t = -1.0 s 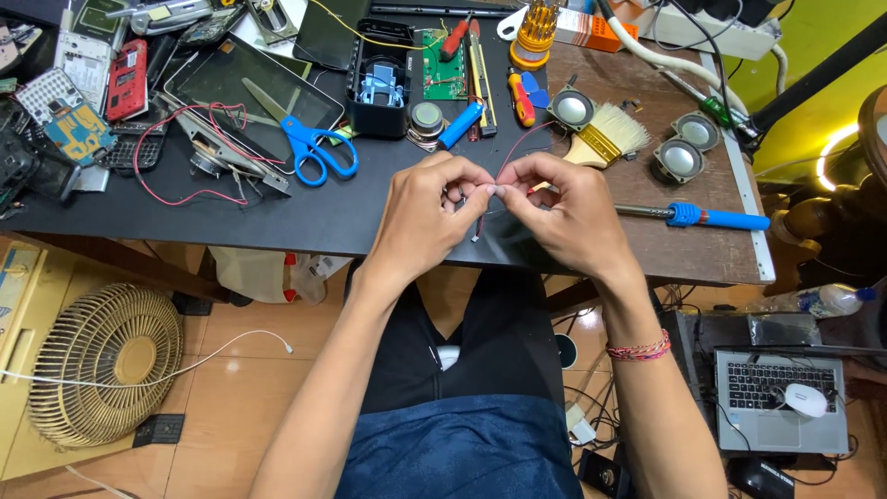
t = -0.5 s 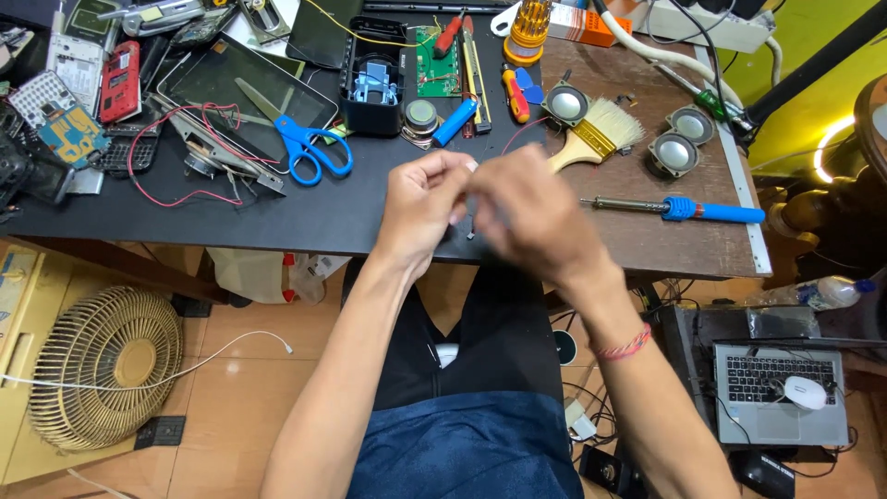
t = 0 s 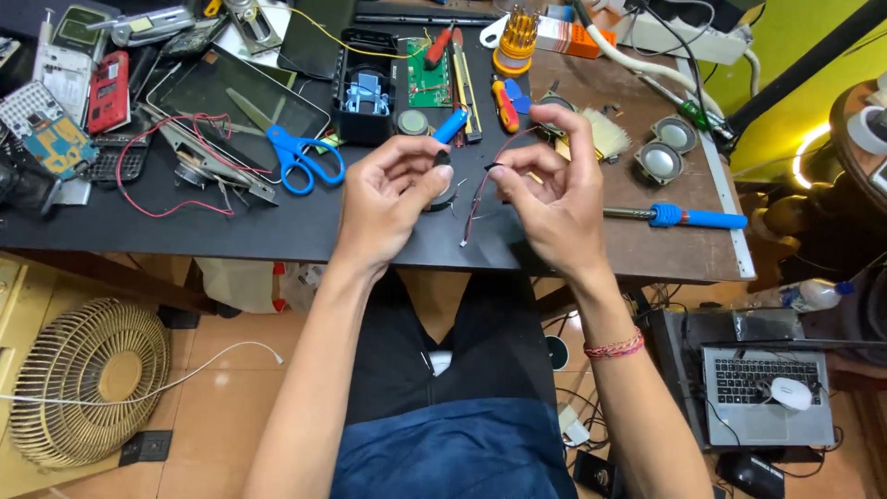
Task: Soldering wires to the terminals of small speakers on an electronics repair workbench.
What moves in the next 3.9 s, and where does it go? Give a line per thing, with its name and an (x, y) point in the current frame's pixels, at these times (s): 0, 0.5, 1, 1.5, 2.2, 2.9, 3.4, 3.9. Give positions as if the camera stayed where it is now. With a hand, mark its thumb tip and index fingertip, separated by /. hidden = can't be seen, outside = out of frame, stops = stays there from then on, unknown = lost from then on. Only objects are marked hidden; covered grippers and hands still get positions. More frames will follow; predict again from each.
thin red and black wire with white connector: (484, 182) (472, 203) (468, 203) (474, 201) (469, 207) (472, 173) (476, 171) (468, 177)
roll of black electrical tape: (438, 195) (438, 195) (427, 185) (398, 182) (379, 177) stops
small piece of black tape: (492, 166) hidden hidden hidden (474, 187) (472, 170) (482, 165) (482, 170)
left hand: (447, 166)/(442, 143) (430, 198)/(407, 126) (436, 214)/(436, 140) (404, 211)/(408, 141) (464, 188)/(473, 169) (465, 170)/(468, 163) (473, 170)/(477, 159) (472, 178)/(480, 164)
right hand: (494, 168)/(530, 114) (462, 184)/(469, 138) (454, 180)/(466, 137) (460, 159)/(472, 128) (491, 196)/(480, 192) (479, 175)/(478, 171) (485, 171)/(489, 161) (487, 169)/(487, 164)

